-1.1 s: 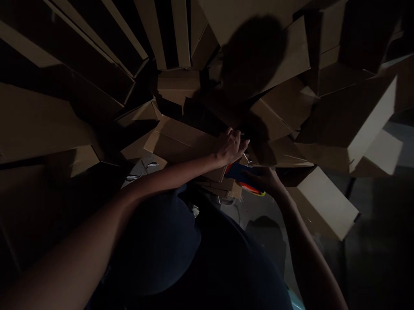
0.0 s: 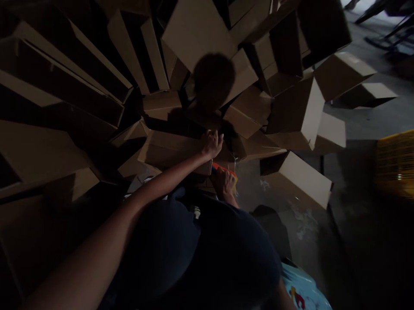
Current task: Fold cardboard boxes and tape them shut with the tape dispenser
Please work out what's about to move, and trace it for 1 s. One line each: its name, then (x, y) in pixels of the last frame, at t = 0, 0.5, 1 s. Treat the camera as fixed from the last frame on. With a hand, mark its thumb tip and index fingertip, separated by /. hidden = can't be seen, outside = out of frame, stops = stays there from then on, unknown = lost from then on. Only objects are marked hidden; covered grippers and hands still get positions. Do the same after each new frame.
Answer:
red and blue tape dispenser: (224, 174) (220, 152) (217, 147)
left hand: (224, 134)/(219, 137) (212, 122)/(217, 122) (147, 134)/(146, 135)
right hand: (214, 169)/(218, 172) (215, 162)/(213, 159) (209, 151)/(208, 150)

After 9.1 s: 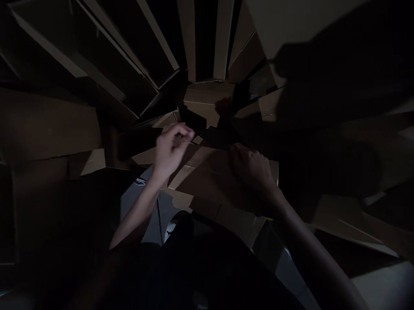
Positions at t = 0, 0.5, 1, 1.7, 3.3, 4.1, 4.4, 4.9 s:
long brown cardboard box: (223, 175) (222, 177) (222, 180) (227, 190) (224, 191) stops
left hand: (194, 131)/(190, 138) (172, 136)/(170, 155) (209, 165)/(183, 128) (212, 181)/(188, 138) (194, 170)/(186, 136) (185, 169)/(181, 134) (181, 168)/(180, 134) (179, 169)/(182, 135)
right hand: (233, 149)/(231, 157) (231, 149)/(229, 155) (226, 154)/(225, 158) (227, 164)/(225, 171) stops

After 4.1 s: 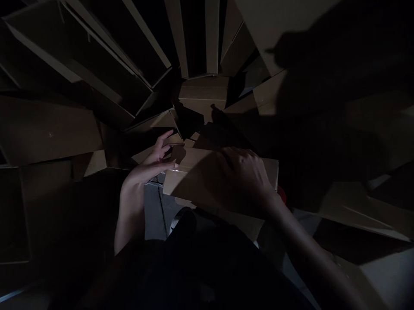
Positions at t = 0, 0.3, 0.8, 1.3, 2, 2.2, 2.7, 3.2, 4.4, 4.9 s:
long brown cardboard box: (220, 181) (220, 181) (220, 181) (221, 180) (220, 180) (220, 180) (219, 180) (223, 175) (221, 170) (219, 169)
right hand: (220, 154)/(221, 160) (220, 153)/(221, 161) (221, 153)/(220, 161) (221, 153)/(221, 159) (221, 153)/(221, 161) (220, 153)/(221, 160) (221, 154)/(220, 158) (238, 135)/(225, 134) (276, 163)/(259, 153) (275, 167)/(258, 160)

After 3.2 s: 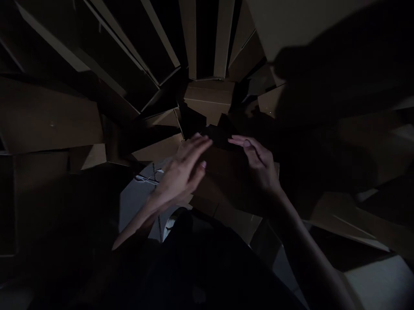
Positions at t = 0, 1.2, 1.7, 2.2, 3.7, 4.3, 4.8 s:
long brown cardboard box: (226, 177) (222, 173) (221, 171) (191, 169) (190, 168) (201, 170) (202, 168)
red and blue tape dispenser: (283, 201) (283, 201) (283, 201) (283, 201) (262, 190) (267, 186) (256, 184)
left hand: (206, 162)/(215, 142) (233, 183)/(234, 159) (232, 186)/(233, 158) (185, 162)/(185, 136) (144, 156)/(146, 155) (160, 160)/(164, 157) (155, 155)/(161, 167)
right hand: (245, 140)/(231, 138) (276, 170)/(259, 159) (275, 174)/(258, 165) (247, 180)/(242, 165) (254, 194)/(262, 196) (263, 201)/(262, 197) (253, 198)/(254, 198)

